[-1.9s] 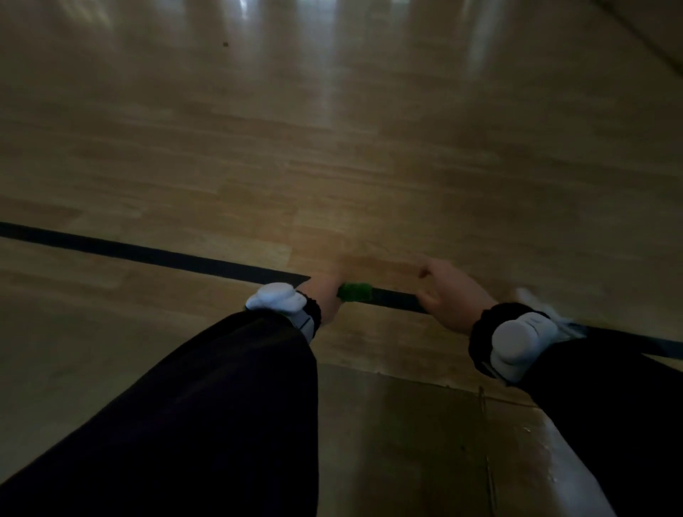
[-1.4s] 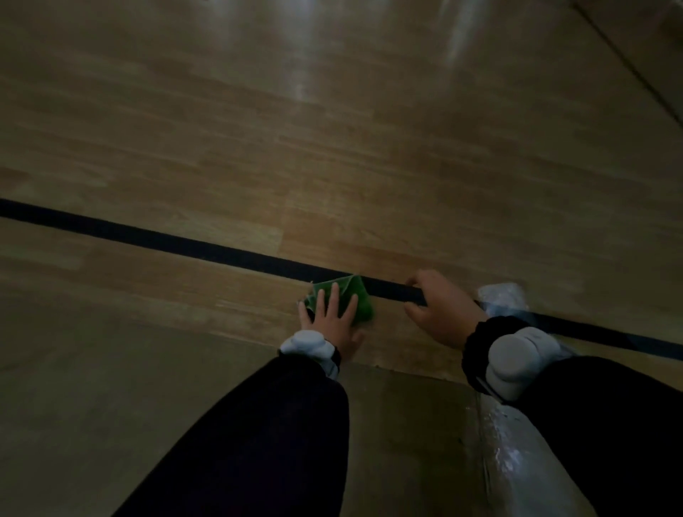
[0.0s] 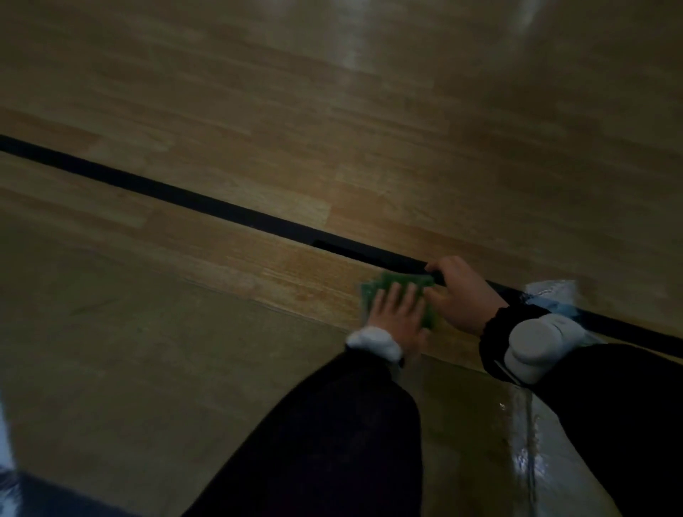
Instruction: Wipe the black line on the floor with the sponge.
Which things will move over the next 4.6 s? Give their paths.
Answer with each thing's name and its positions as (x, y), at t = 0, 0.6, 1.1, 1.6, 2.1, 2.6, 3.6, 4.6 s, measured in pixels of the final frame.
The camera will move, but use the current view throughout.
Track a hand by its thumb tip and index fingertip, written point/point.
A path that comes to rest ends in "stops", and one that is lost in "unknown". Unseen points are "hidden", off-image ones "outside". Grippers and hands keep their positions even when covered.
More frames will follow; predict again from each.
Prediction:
green sponge cloth: (398, 298) (284, 258) (385, 338) (263, 298) (382, 362) (275, 303) (248, 317) (324, 340)
left hand: (427, 326)/(421, 295) (308, 277)/(297, 250) (400, 366)/(405, 335) (308, 324)/(294, 291) (399, 399)/(401, 360) (324, 330)/(302, 295) (286, 345)/(263, 309) (304, 329)/(295, 275)
right hand: (421, 284)/(423, 263) (395, 291)/(396, 270) (355, 295)/(359, 271) (336, 294)/(343, 267) (329, 298)/(330, 270) (339, 296)/(344, 269) (322, 308)/(327, 278) (315, 295)/(319, 268)

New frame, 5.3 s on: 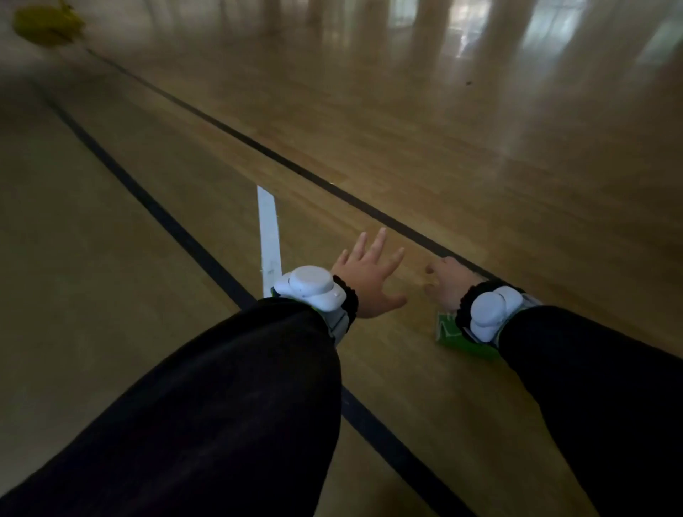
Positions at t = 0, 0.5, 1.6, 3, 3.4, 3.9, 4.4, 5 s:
green sponge cloth: (464, 336) (464, 336) (456, 322) (477, 293) (389, 314) (430, 298) (409, 298) (402, 310)
left hand: (407, 294)/(403, 244) (398, 303)/(397, 249) (406, 318)/(398, 280) (381, 313)/(371, 277) (384, 310)/(375, 276) (380, 310)/(370, 273) (372, 306)/(364, 271) (367, 330)/(360, 295)
right hand: (423, 281)/(428, 266) (402, 260)/(411, 251) (450, 324)/(446, 309) (472, 301)/(480, 292) (379, 332)/(371, 310) (441, 308)/(433, 289) (406, 309)/(400, 289) (413, 325)/(397, 302)

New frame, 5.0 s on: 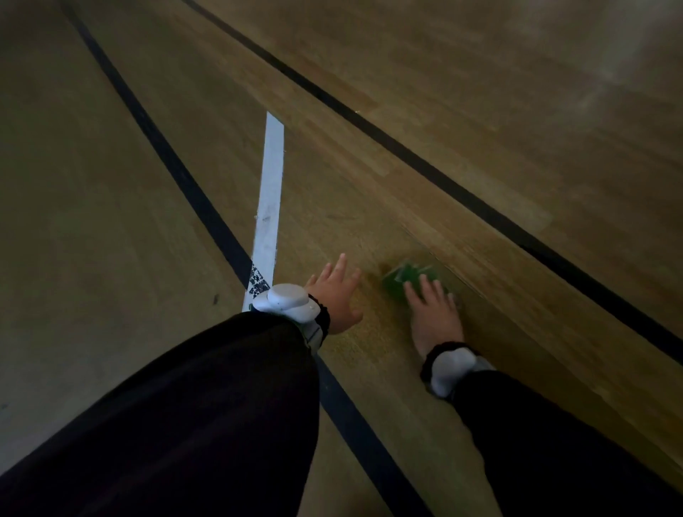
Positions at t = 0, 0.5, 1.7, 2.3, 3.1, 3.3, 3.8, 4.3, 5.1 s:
green sponge cloth: (414, 286) (351, 376) (415, 373) (443, 335) (371, 195) (333, 87) (317, 15) (307, 55) (459, 210)
left hand: (359, 310)/(359, 263) (370, 325)/(373, 281) (391, 372)/(402, 352) (386, 344)/(391, 322) (318, 198)/(330, 180) (229, 111)/(252, 90) (193, 40)/(213, 20) (222, 58)/(235, 44) (317, 155)/(329, 147)
right hand: (425, 307)/(409, 275) (332, 442)/(321, 408) (422, 394)/(403, 361) (430, 365)/(434, 328) (376, 202)/(372, 194) (337, 93)/(341, 93) (317, 16)/(327, 18) (310, 61)/(311, 62) (440, 213)/(464, 211)

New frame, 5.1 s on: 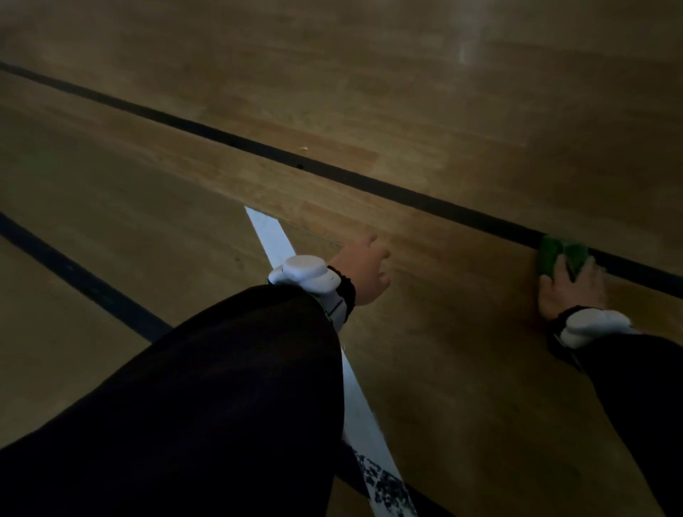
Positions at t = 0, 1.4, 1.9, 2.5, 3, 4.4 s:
green sponge cloth: (563, 261) (462, 226) (308, 285) (327, 282) (328, 351) (489, 353)
left hand: (387, 270)/(387, 246) (319, 288)/(318, 265) (289, 295)/(290, 273) (272, 319)/(273, 295) (301, 318)/(300, 289) (435, 353)/(428, 321)
right hand: (543, 274)/(564, 258) (436, 244)/(449, 222) (293, 318)/(288, 290) (323, 310)/(312, 281) (340, 369)/(311, 343) (473, 386)/(472, 348)

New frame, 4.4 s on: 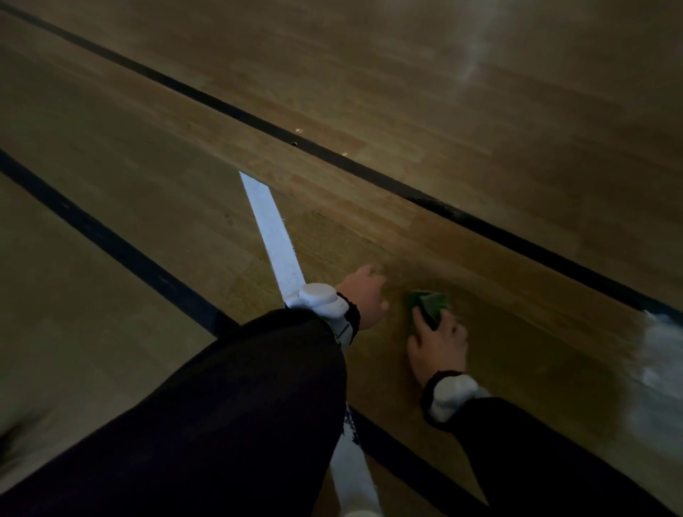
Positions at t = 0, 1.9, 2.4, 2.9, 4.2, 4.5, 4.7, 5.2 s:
green sponge cloth: (429, 309) (232, 21) outside (211, 54) hidden (346, 169) (261, 159) (320, 156)
left hand: (384, 298)/(383, 276) (149, 18)/(166, 2) outside (123, 33)/(139, 23) (220, 148)/(232, 139) (214, 146)/(225, 137) (212, 148)/(222, 143) (209, 151)/(218, 142)
right hand: (413, 334)/(417, 306) outside/(258, 18) outside (216, 54)/(227, 57) unknown

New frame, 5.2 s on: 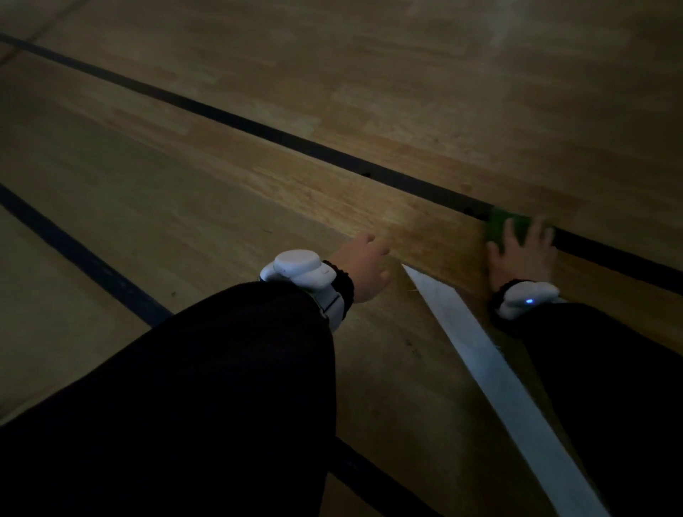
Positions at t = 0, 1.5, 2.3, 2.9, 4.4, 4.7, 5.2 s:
green sponge cloth: (516, 232) (406, 206) (334, 230) hidden (439, 292) (375, 358) (410, 328)
left hand: (389, 268)/(387, 242) (279, 291)/(278, 267) (268, 303)/(266, 279) (294, 310)/(293, 283) (395, 313)/(390, 284) (397, 311)/(394, 282) (406, 315)/(402, 285)
right hand: (490, 244)/(510, 221) (388, 220)/(399, 199) (332, 250)/(328, 227) (271, 374)/(260, 355) (438, 319)/(434, 285) (375, 368)/(364, 335) (413, 358)/(398, 322)

